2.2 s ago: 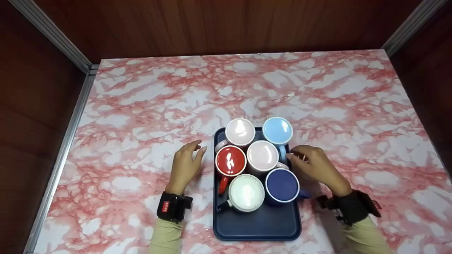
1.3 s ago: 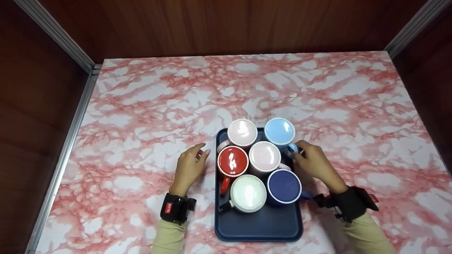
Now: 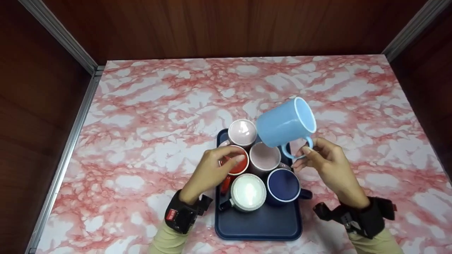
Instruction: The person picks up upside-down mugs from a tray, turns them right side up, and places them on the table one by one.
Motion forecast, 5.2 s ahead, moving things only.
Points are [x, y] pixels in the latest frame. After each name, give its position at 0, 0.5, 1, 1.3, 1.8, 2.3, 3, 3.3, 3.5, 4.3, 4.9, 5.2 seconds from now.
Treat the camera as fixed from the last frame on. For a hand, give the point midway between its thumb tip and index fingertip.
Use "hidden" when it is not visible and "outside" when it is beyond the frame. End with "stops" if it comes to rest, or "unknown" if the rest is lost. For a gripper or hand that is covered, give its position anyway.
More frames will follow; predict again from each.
light blue mug: [285, 123] [278, 124] [270, 125] [267, 126] [245, 112] [201, 106] [194, 116] stops
left hand: [247, 152] [270, 153] [266, 149] [261, 149] [241, 137] [208, 123] [201, 128] [201, 129] [201, 128] [194, 134] [224, 137] [232, 141]
right hand: [304, 147] [295, 152] [285, 155] [277, 156] [299, 146] [322, 141] [316, 147] [315, 149] [314, 150] [309, 151] [304, 153] [301, 155]

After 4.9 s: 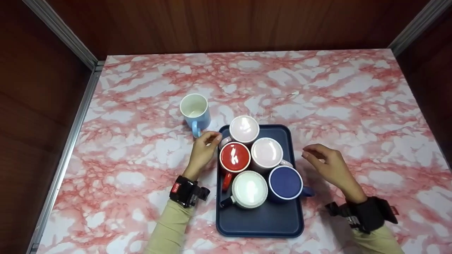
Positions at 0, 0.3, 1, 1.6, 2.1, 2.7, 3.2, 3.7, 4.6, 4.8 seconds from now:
pale pink mug: [244, 131] [244, 131] [244, 130] [241, 126] [244, 120] [257, 126] [274, 134] [285, 137] [283, 135] [277, 133]
left hand: [225, 134] [233, 138] [232, 137] [230, 132] [232, 127] [240, 132] [253, 141] [263, 145] [267, 146] [266, 148]
right hand: [306, 150] [303, 152] [288, 163] [286, 169] [284, 172] [274, 172] [263, 164] [275, 162] [282, 163] [279, 161]

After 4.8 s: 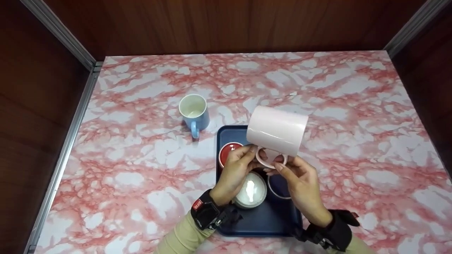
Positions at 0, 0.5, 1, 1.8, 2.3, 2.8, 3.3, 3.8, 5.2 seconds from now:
pale pink mug: [277, 131] [269, 125] [273, 109] [250, 93] [234, 94] [229, 100] [225, 103] [221, 105] [222, 107]
left hand: [265, 147] [265, 147] [242, 140] [216, 162] [226, 171] [231, 175] [232, 176] [232, 177] [222, 172]
right hand: [278, 160] [280, 153] [286, 141] [261, 113] [245, 107] [238, 106] [237, 108] [231, 116] [229, 126]

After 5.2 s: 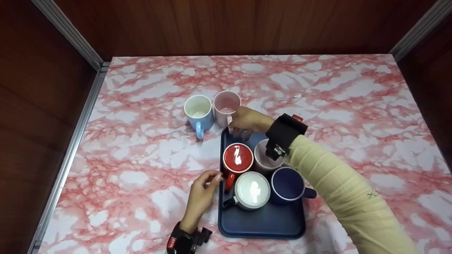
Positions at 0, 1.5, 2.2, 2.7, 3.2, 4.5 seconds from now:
pale pink mug: [267, 157] [267, 157] [267, 157] [270, 155] [270, 155] [274, 144]
left hand: [225, 172] [242, 157] [246, 158] [234, 155] [220, 157] [220, 160]
right hand: [234, 127] [293, 155] [292, 162] [295, 161] [294, 159] [301, 152]

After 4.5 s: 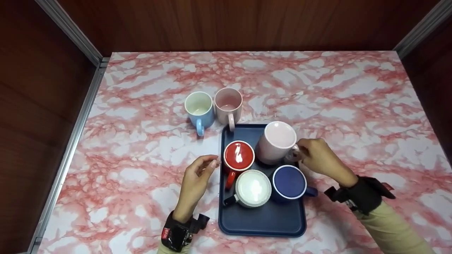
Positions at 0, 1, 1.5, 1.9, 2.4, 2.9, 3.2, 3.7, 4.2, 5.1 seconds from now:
pale pink mug: [276, 143] [278, 127] [270, 126] [269, 122] [265, 116] [264, 102] [265, 96] [264, 94] [261, 95] [259, 99]
left hand: [221, 158] [264, 158] [264, 149] [266, 143] [266, 136] [272, 120] [273, 112] [276, 106] [275, 103] [271, 107]
right hand: [303, 150] [293, 151] [285, 151] [283, 148] [295, 142] [311, 140] [312, 141] [319, 147] stops

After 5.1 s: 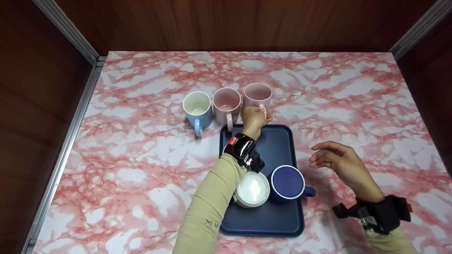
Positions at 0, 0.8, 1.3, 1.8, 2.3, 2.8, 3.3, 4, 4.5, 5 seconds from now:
red mug: [231, 154] [231, 154] [231, 154] [231, 154] [231, 154] [231, 154] [231, 154] [231, 154] [238, 162] [238, 160]
left hand: [269, 107] [264, 107] [266, 108] [270, 106] [278, 106] [272, 117] [244, 145] [234, 175] [236, 175] [235, 171]
right hand: [319, 147] [319, 146] [319, 148] [318, 148] [316, 148] [311, 148] [307, 152] [299, 154] [291, 156] [286, 156]

